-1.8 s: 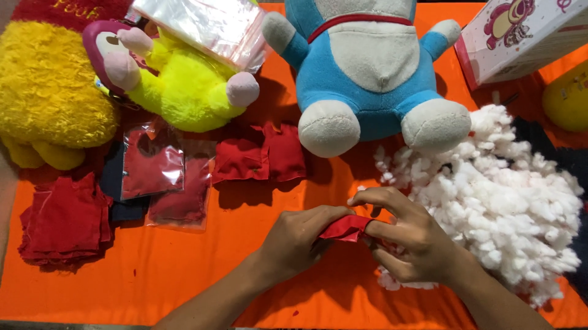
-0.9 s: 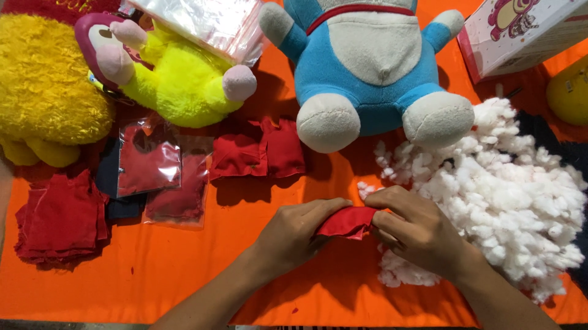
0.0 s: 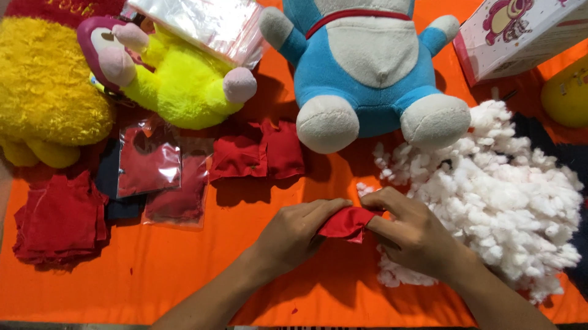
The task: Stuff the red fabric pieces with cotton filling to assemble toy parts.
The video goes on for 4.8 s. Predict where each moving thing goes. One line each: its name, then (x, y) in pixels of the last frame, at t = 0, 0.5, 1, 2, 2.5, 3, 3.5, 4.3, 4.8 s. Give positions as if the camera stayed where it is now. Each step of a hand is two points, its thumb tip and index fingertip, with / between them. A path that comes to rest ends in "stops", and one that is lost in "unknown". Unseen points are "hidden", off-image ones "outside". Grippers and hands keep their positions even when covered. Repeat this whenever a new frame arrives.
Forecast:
right hand: (367, 219)/(362, 217) (366, 224)/(365, 224) (367, 226)/(364, 217) (377, 202)/(370, 186) (387, 190)/(376, 171) (389, 200)/(371, 181) (399, 196)/(374, 182) (371, 199)/(370, 186) (372, 203)/(360, 190)

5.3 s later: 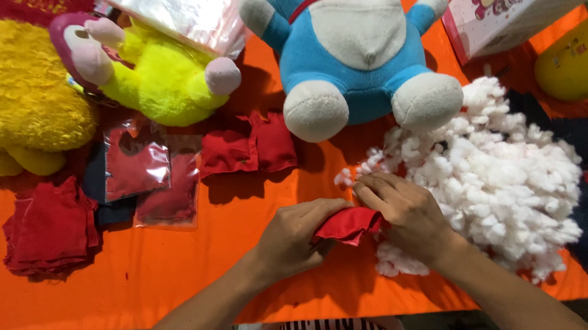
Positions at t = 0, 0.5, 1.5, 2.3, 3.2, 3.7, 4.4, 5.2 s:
red fabric pouch: (348, 225) (343, 215) (336, 203) (334, 204) (342, 217) (343, 222) (341, 218) (346, 231)
small white cotton tuft: hidden hidden (382, 174) (366, 193) hidden hidden hidden hidden
left hand: (335, 228)/(349, 205) (341, 221)/(347, 198) (331, 217)/(334, 189) (329, 215)/(334, 192) (337, 223)/(342, 200) (339, 226)/(344, 214) (342, 231)/(343, 204) (340, 235)/(350, 218)
right hand: (359, 191)/(359, 191) (377, 181)/(375, 171) (384, 182)/(386, 171) (372, 199)/(377, 189) (359, 230)/(362, 225) (357, 239)/(363, 220) (395, 203)/(380, 195) (369, 188)/(358, 169)

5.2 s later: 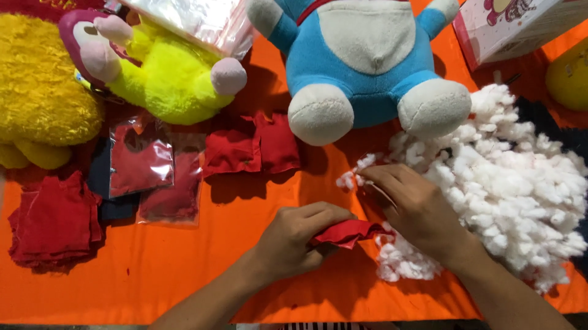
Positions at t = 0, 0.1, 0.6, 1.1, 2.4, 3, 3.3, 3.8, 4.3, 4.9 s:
red fabric pouch: (347, 233) (347, 232) (347, 231) (347, 230) (343, 227) (340, 222) (338, 214) stops
small white cotton tuft: hidden hidden hidden hidden hidden hidden (363, 192) (365, 210) (362, 215) (365, 211)
left hand: (341, 236)/(352, 220) (337, 235)/(352, 217) (327, 237)/(352, 215) (328, 235)/(350, 213) (336, 230)/(349, 210) (333, 226)/(346, 206) (341, 220)/(342, 199) (344, 221)/(343, 199) (344, 220)/(340, 200) (347, 226)/(343, 199)
right hand: (372, 190)/(362, 171) (366, 196)/(362, 169) (361, 198)/(365, 194) (367, 199)/(364, 187) (367, 204)/(357, 186) (367, 204)/(360, 184) (385, 201)/(364, 192) (366, 220)/(372, 210) (367, 225)/(366, 212) (369, 220)/(370, 207)

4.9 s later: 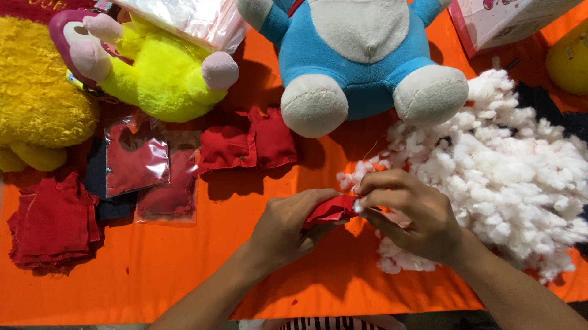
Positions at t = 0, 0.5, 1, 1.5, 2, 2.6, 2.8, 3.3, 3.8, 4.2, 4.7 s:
red fabric pouch: (332, 210) (332, 211) (333, 217) (337, 221) (336, 212) (318, 198) (321, 200) (325, 208) (330, 215) (330, 219) (327, 212)
left hand: (341, 221)/(337, 195) (339, 222)/(338, 196) (341, 224)/(339, 200) (340, 226)/(342, 206) (341, 224)/(336, 199) (323, 203)/(322, 182) (323, 203)/(327, 189) (334, 215)/(337, 192) (339, 222)/(339, 196) (342, 224)/(341, 198) (339, 217)/(337, 186)
right hand: (362, 215)/(362, 202) (366, 214)/(361, 204) (363, 224)/(351, 221) (365, 225)/(355, 227) (396, 210)/(388, 196) (359, 203)/(353, 186) (362, 194)/(353, 178) (354, 195)/(350, 174) (365, 191)/(362, 174) (371, 181)/(369, 168) (375, 184)/(377, 176)

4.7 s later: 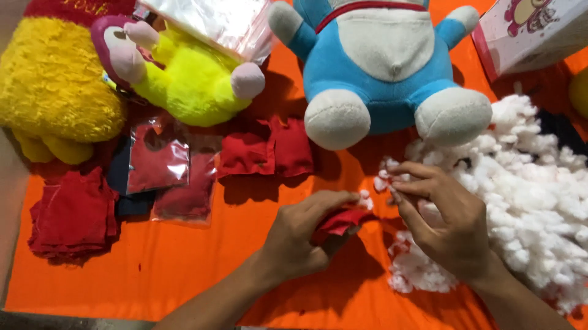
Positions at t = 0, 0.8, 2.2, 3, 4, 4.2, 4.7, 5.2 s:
red fabric pouch: (344, 221) (349, 220) (349, 224) (353, 220) (363, 225) (362, 227) (363, 220) (361, 225)
small white cotton tuft: (392, 190) (373, 214) hidden hidden hidden hidden hidden hidden
left hand: (355, 227)/(355, 196) (352, 226)/(357, 200) (359, 234)/(360, 205) (351, 229)/(355, 207) (351, 232)/(366, 205) (355, 234)/(362, 211) (352, 230)/(368, 205) (352, 231)/(367, 208)
right hand: (394, 196)/(396, 189) (379, 223)/(384, 210) (372, 235)/(370, 222) (367, 236)/(371, 225) (377, 236)/(382, 225) (381, 239)/(387, 223) (378, 239)/(380, 219) (383, 234)/(383, 225)

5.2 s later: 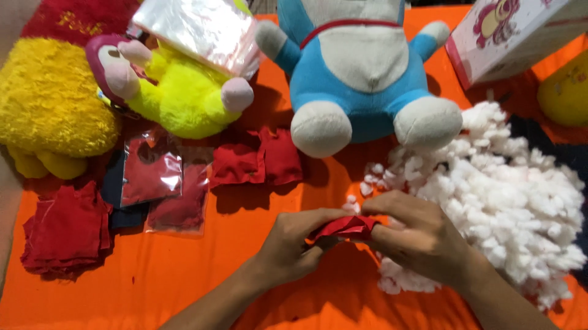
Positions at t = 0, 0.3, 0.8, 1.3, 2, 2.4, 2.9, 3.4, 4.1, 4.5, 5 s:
red fabric pouch: (345, 228) (343, 229) (343, 226) (338, 223) (347, 237) (344, 232) (344, 233) (346, 235) (338, 226) (321, 206) (325, 211)
left hand: (338, 235)/(351, 212) (340, 238)/(352, 211) (342, 233)/(351, 211) (343, 231)/(339, 228) (345, 240)/(353, 226) (347, 241)/(350, 220) (348, 242)/(349, 224) (347, 242)/(350, 226) (342, 236)/(342, 220) (323, 213)/(317, 204) (327, 215)/(321, 211)
right hand: (366, 235)/(366, 227) (364, 237)/(365, 229) (358, 243)/(355, 228) (351, 243)/(369, 244) (362, 225)/(352, 192) (362, 216)/(356, 204) (367, 217)/(368, 204) (363, 215)/(358, 198) (370, 217)/(355, 190) (373, 208)/(361, 188) (369, 213)/(364, 200)

